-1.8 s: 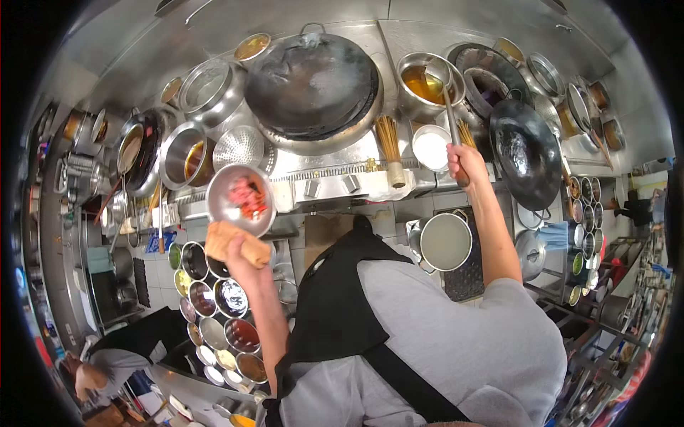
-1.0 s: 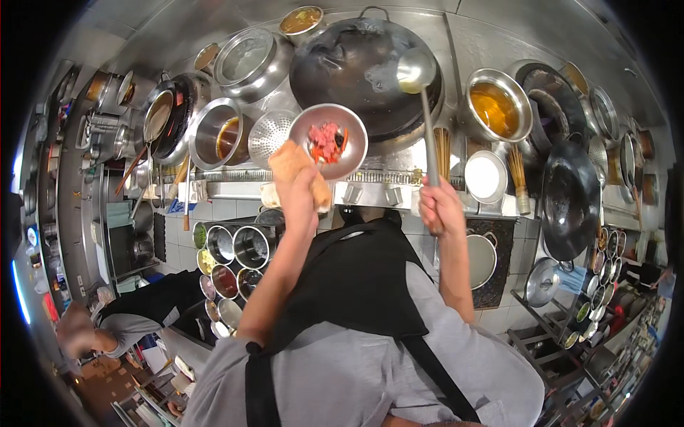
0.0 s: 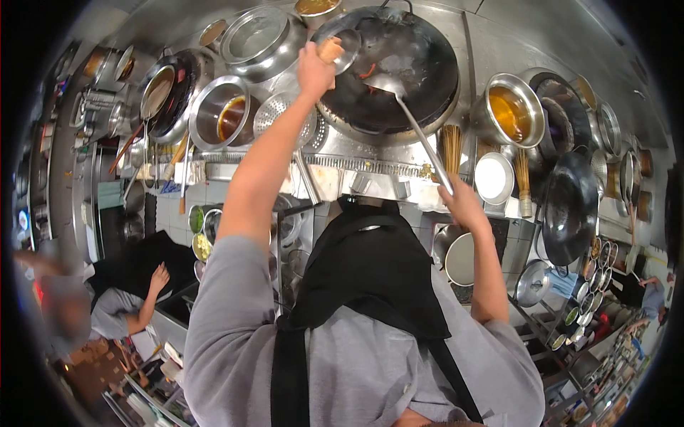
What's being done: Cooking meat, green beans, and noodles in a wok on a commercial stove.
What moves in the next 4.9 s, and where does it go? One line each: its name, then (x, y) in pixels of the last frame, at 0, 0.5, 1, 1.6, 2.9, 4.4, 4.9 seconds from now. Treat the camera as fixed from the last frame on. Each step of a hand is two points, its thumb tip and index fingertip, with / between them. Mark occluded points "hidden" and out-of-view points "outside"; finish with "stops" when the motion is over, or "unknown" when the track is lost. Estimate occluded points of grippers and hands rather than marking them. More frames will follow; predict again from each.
long steel ladle with wooden grip: (415, 125) (424, 105) (405, 107) (416, 119) (407, 118) (420, 108) (423, 90)
orange cloth: (330, 52) (247, 239) hidden hidden (344, 237) (367, 239) (373, 219)
small steel bowl: (341, 51) (257, 239) hidden hidden hidden hidden hidden
meat pieces with red chili strips: (369, 73) (376, 81) (368, 76) (371, 88) (363, 73) (362, 82) (370, 82)
left hand: (329, 62)/(317, 51) (243, 248)/(243, 223) (330, 369)/(329, 368) (329, 383)/(325, 379) (337, 250)/(335, 239) (360, 253)/(379, 235) (379, 241)/(377, 212)
right hand: (441, 185)/(446, 180) (456, 159)/(456, 150) (447, 175)/(456, 159) (439, 187)/(439, 187) (440, 158)/(435, 156) (442, 166)/(440, 158) (424, 136)/(426, 128)

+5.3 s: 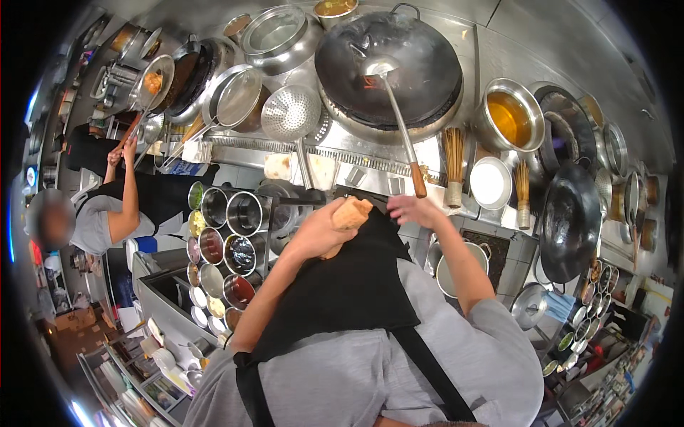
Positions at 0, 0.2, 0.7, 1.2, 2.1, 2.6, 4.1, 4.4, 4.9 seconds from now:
long steel ladle with wooden grip: (397, 113) (397, 113) (399, 105) (401, 98) (392, 107) (384, 107) (427, 82) (408, 89) (396, 104)
orange cloth: (349, 216) (371, 222) (363, 177) (384, 125) (380, 130) (368, 136) (379, 126) stops
meat pieces with red chili strips: (371, 82) (371, 82) (366, 78) (357, 77) (371, 63) (354, 70) (373, 57) (361, 63) (354, 80)
left hand: (357, 232)/(353, 207) (373, 239)/(371, 219) (360, 197)/(366, 173) (372, 134)/(377, 121) (373, 137)/(373, 127) (368, 149)/(360, 122) (372, 135)/(370, 123) stops
right hand: (402, 195)/(391, 200) (399, 221)/(410, 210) (413, 142)/(412, 147) (423, 131)/(415, 134) (426, 166)/(431, 156) (391, 159)/(392, 157) (434, 128)/(434, 131) (422, 139)/(422, 144) (435, 163)/(442, 150)

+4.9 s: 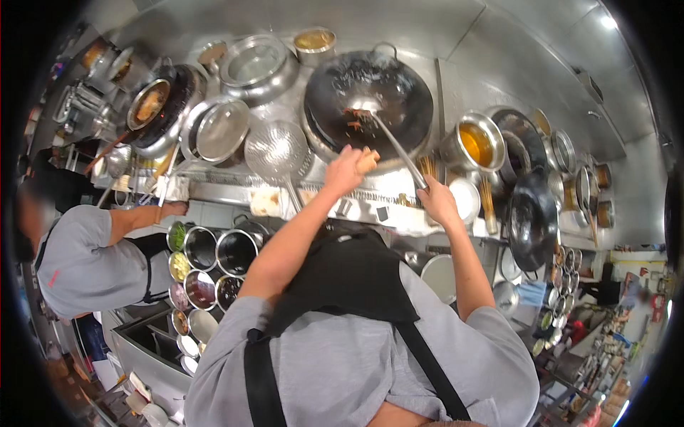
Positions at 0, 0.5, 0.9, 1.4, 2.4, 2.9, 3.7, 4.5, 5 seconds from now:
long steel ladle with wooden grip: (391, 140) (397, 148) (408, 129) (393, 128) (384, 125) (385, 130) (392, 141) (398, 119) (371, 152)
orange cloth: (368, 161) (365, 162) (366, 162) (371, 162) (366, 161) (366, 162) (349, 156) (365, 161) (331, 197)
meat pieces with red chili strips: (356, 117) (366, 100) (363, 99) (353, 105) (356, 109) (358, 106) (390, 100) (360, 105) (362, 109)
left hand: (358, 169)/(360, 156) (358, 170)/(357, 158) (358, 167)/(359, 156) (363, 168)/(364, 158) (358, 169)/(359, 156) (362, 168)/(367, 153) (347, 163)/(344, 141) (361, 170)/(360, 151) (334, 191)/(339, 190)
right hand: (421, 189)/(425, 177) (431, 202)/(436, 193) (415, 173)/(416, 178) (407, 175)/(403, 177) (397, 156)/(392, 157) (392, 167)/(396, 163) (404, 185)/(406, 177) (404, 161)/(406, 161) (403, 212)/(403, 211)

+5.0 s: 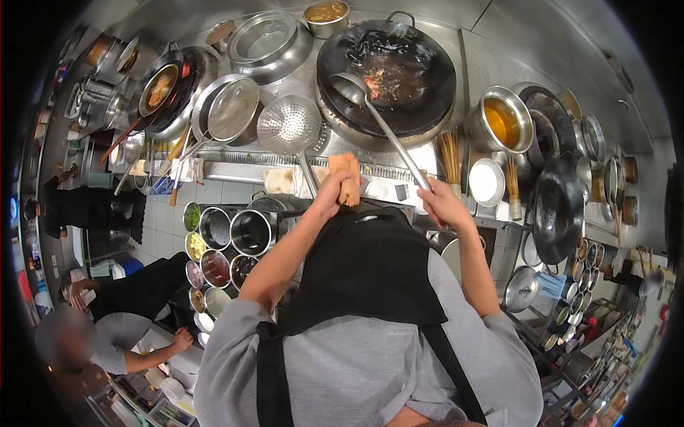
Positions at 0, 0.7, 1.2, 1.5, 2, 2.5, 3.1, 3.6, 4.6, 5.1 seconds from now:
long steel ladle with wooden grip: (386, 129) (432, 97) (431, 89) (411, 106) (400, 107) (411, 112) (400, 110) (410, 95) (433, 105) (404, 118)
orange cloth: (346, 176) (375, 136) (353, 165) (380, 141) (384, 136) (384, 137) (384, 137) (382, 137) (390, 137) (383, 139)
meat pieces with red chili strips: (375, 84) (385, 72) (378, 75) (369, 81) (366, 88) (370, 82) (365, 86) (375, 82) (392, 72) (380, 68)
left hand: (348, 170)/(355, 168) (374, 123)/(374, 126) (356, 153)/(365, 153) (385, 150)/(375, 128) (386, 146)/(379, 132) (387, 146)/(380, 132) (386, 146)/(381, 134) (384, 148)/(379, 135) stops
right hand: (420, 194)/(421, 193) (432, 144)/(433, 147) (428, 135)/(431, 132) (430, 158)/(429, 154) (417, 138)/(411, 141) (416, 150)/(411, 152) (411, 150)/(407, 152) (425, 136)/(424, 140) (422, 150)/(425, 146) (439, 168)/(438, 165)

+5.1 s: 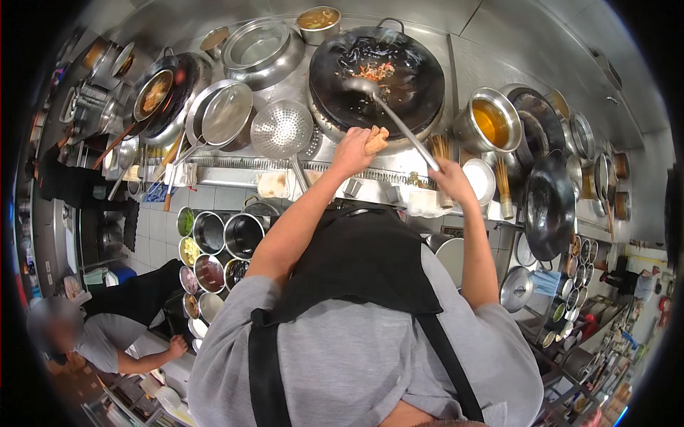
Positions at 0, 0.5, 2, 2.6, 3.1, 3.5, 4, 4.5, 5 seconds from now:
long steel ladle with wooden grip: (397, 121) (406, 106) (390, 113) (386, 117) (386, 110) (386, 111) (367, 122) (418, 101) (402, 152)
orange cloth: (376, 140) (374, 141) (348, 178) (342, 194) stops
meat pieces with red chili strips: (374, 72) (365, 82) (349, 91) (350, 94) (356, 97) (356, 91) (364, 87) (370, 89) (377, 113)
left hand: (373, 152)/(370, 139) (372, 151)/(368, 139) (358, 187)/(344, 176) (377, 139)/(374, 135) (375, 136)/(372, 138) (376, 136)/(373, 135) (374, 139)/(374, 138) (354, 174)/(350, 165) (343, 224)/(341, 220)
right hand: (431, 169)/(430, 166) (422, 146)/(421, 149) (424, 165)/(417, 165) (416, 155)/(407, 157) (412, 137)/(405, 139) (405, 136)/(400, 138) (402, 157)/(394, 158) (431, 141)/(435, 129) (401, 185)/(391, 192)

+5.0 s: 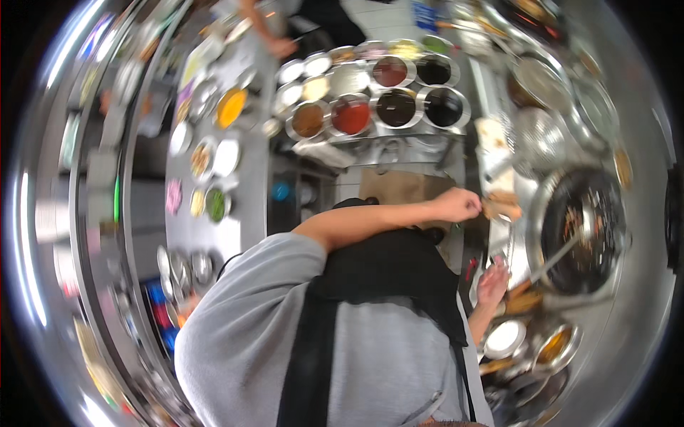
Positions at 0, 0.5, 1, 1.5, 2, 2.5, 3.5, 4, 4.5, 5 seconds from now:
long steel ladle with wooden grip: (556, 258) (556, 258) (556, 258) (569, 258) (578, 275) (568, 271) (559, 258) (559, 258) (573, 269) (573, 290)
meat pieces with red chili strips: (574, 226) (574, 226) (579, 227) (585, 228) (592, 235) hidden hidden hidden hidden hidden
medium steel bowl: (217, 204) (217, 204) (224, 190) (370, 55) (632, 221) (614, 175) (215, 206) (215, 206) hidden hidden
green beans: (216, 204) (216, 204) (224, 190) (361, 55) (604, 205) (578, 227) stops
small seasoning bottle: (273, 128) (273, 128) (273, 128) (273, 128) (273, 128) (273, 128) (273, 128) (268, 128) (401, 88) (583, 212)
left hand: (475, 212)/(476, 209) (287, 157)/(299, 157) (239, 191)/(241, 188) (332, 81)/(329, 71) (602, 184)/(607, 185) (575, 147)/(572, 142) (283, 175)/(280, 175) (289, 129)/(278, 123) (385, 101)/(382, 79) (568, 195)/(575, 190)
right hand: (505, 266)/(496, 256) (442, 215)/(440, 218) (441, 186)/(444, 186) (540, 266)/(540, 266) (541, 297)/(537, 296) (537, 288)/(540, 286) (344, 207)/(346, 202) (518, 230)/(532, 228) (535, 276)/(535, 277) (518, 325)/(523, 316)

